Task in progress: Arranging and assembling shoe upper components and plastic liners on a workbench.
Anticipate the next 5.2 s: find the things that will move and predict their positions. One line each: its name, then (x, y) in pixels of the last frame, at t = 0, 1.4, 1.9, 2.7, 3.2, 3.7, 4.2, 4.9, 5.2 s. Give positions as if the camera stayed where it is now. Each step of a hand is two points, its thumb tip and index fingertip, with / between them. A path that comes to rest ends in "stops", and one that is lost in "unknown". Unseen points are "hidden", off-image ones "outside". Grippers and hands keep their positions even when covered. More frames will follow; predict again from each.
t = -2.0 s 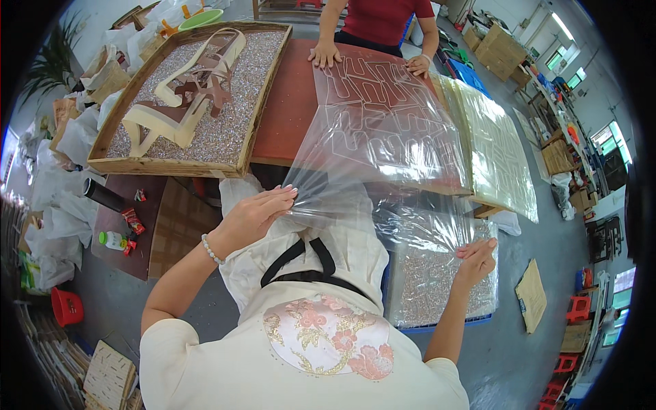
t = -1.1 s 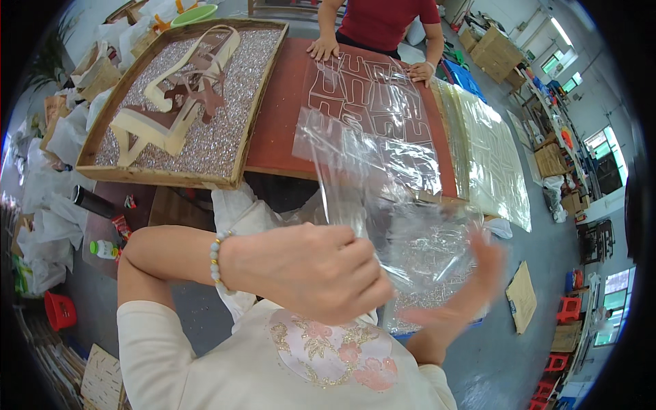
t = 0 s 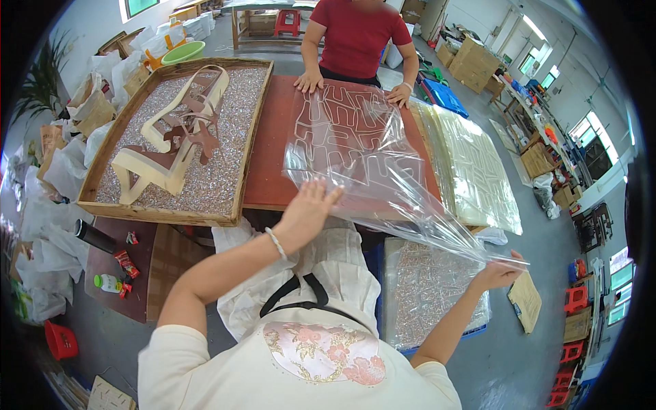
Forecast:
clear plastic film sheet: (390, 195) (485, 204) (507, 122) (458, 151) (474, 159) stops
brown cut-out template with cream tape border: (179, 135) (179, 135) (179, 135) (179, 135) (179, 135) (191, 123) (188, 106) (197, 105) (209, 99)
left hand: (326, 204)/(339, 183) (467, 134)/(468, 133) (466, 51)/(465, 43) (409, 102)/(407, 97) (124, 125)/(117, 121) (117, 135)/(130, 140) (136, 63)/(143, 63) (149, 51)/(152, 49) (166, 29)/(165, 44)
right hand: (521, 262)/(510, 254) (560, 232)/(560, 226) (573, 140)/(567, 138) (499, 220)/(502, 220) (511, 210)/(514, 207) (465, 179)/(469, 170) (425, 167)/(423, 165) (439, 165)/(437, 162) (440, 166)/(439, 163)

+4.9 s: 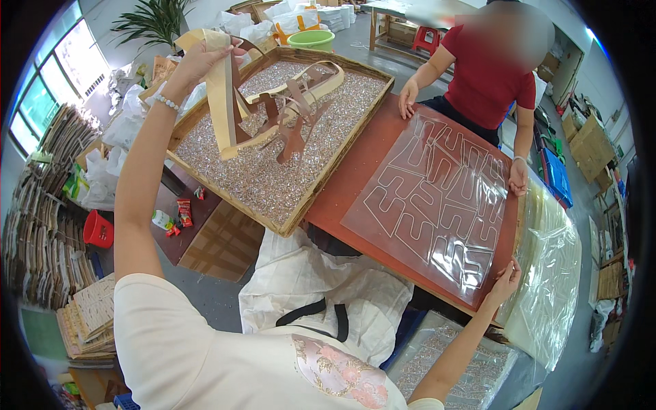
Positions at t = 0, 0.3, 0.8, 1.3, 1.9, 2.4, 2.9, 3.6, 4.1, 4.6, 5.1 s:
brown cut-out template with cream tape border: (270, 111) (280, 108) (281, 107) (281, 104) (286, 85) (267, 70) (319, 76) (460, 177) (426, 187) (448, 163) (441, 158)
left hand: (231, 44)/(239, 42) (246, 27)/(250, 40) (238, 39)/(237, 49) (225, 43)/(228, 47) (231, 29)/(229, 39) (200, 5)/(197, 7) outside/(268, 5) (435, 281)/(444, 274) (355, 224)/(351, 228) (356, 140)/(372, 141) (372, 140)/(388, 135)
right hand: (511, 262)/(511, 257) (512, 263)/(513, 258) (510, 259)/(509, 254) (415, 258)/(426, 241) (483, 290)/(478, 270) (444, 274)/(434, 267) (416, 268)/(405, 262) (488, 268)/(524, 226) (455, 281)/(453, 278) (561, 215)/(558, 206) (571, 264)/(569, 253)

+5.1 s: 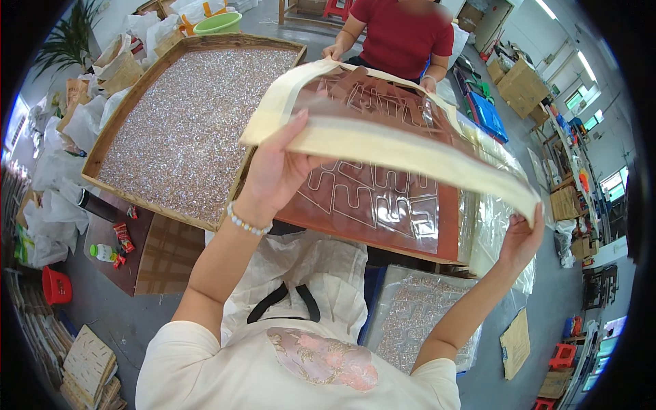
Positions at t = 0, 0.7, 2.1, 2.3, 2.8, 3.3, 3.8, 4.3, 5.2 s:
brown cut-out template with cream tape border: (379, 118) (369, 155) (369, 153) (370, 154) (370, 154) (367, 154) (367, 154) (368, 153) (375, 154)
left hand: (305, 115)/(322, 104) (279, 192)/(277, 196) (283, 193)/(280, 198) (282, 197)/(279, 202) (281, 194)/(280, 199) (281, 194)/(280, 200) (283, 194)/(281, 200) (282, 196)/(269, 190) (314, 158)/(315, 151)
right hand: (539, 209)/(534, 198) (423, 238)/(419, 244) (429, 235)/(424, 240) stops

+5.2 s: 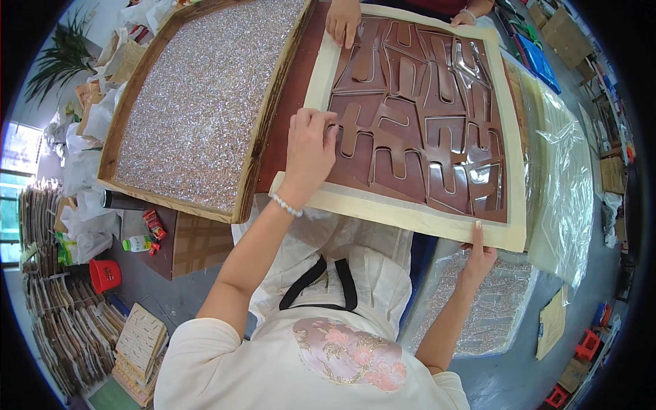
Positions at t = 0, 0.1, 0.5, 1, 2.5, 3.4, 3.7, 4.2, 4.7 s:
left hand: (334, 128)/(334, 118) (337, 119)/(333, 114) (348, 119)/(339, 119) (354, 124)/(346, 118) (421, 179)/(431, 151) (426, 178)/(438, 148) (427, 183)/(436, 154) (419, 172)/(436, 153) (419, 170)/(440, 152)
right hand: (479, 225)/(474, 227) (479, 224)/(474, 227) (482, 223)/(476, 226) (484, 222)/(477, 226) (482, 217)/(475, 222) (469, 173)/(474, 158) (446, 163)/(454, 145) (440, 175)/(447, 156) (435, 190)/(441, 170)

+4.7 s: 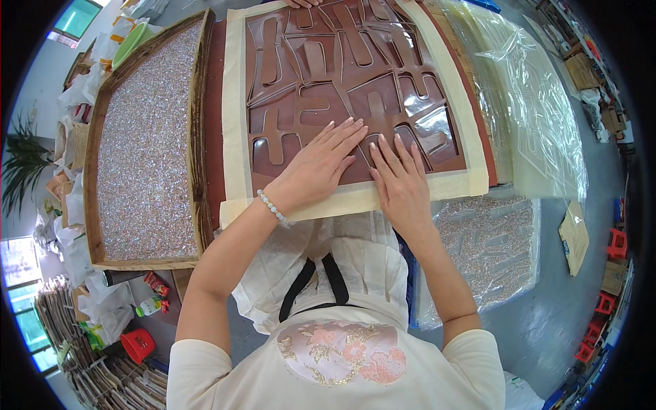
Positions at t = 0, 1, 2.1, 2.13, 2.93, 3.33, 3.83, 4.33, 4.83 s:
left hand: (350, 157)/(366, 129) (356, 163)/(368, 135) (396, 228)/(400, 185) (397, 228)/(400, 185) (393, 208)/(395, 178) (394, 212)/(390, 174) (391, 213)/(388, 175) (390, 220)/(388, 186) (404, 181)/(409, 147)
right hand: (377, 171)/(377, 147) (363, 196)/(378, 158) (387, 119)/(400, 113) (386, 119)/(399, 111) (362, 109)/(384, 94) (379, 123)/(393, 112) (377, 130)/(387, 116) (383, 160)/(382, 141) (394, 187)/(401, 164)

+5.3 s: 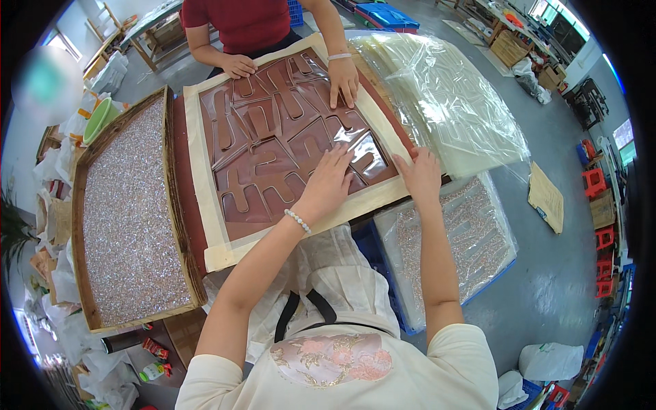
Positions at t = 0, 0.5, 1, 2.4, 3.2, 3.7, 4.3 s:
brown cut-out template with cream tape border: (287, 138) (301, 135) (275, 140) (287, 135) stops
left hand: (350, 174)/(352, 152) (362, 165)/(367, 153) (352, 175)/(359, 159) (350, 179)/(356, 158) (342, 145)/(334, 145) (341, 147)/(334, 150) (341, 147)/(332, 152)
right hand: (399, 154)/(414, 150) (418, 148)/(407, 147) (358, 200)/(367, 183) (366, 201)/(375, 176) (364, 172)/(367, 153) (377, 153)/(379, 144) (370, 126)/(380, 130)

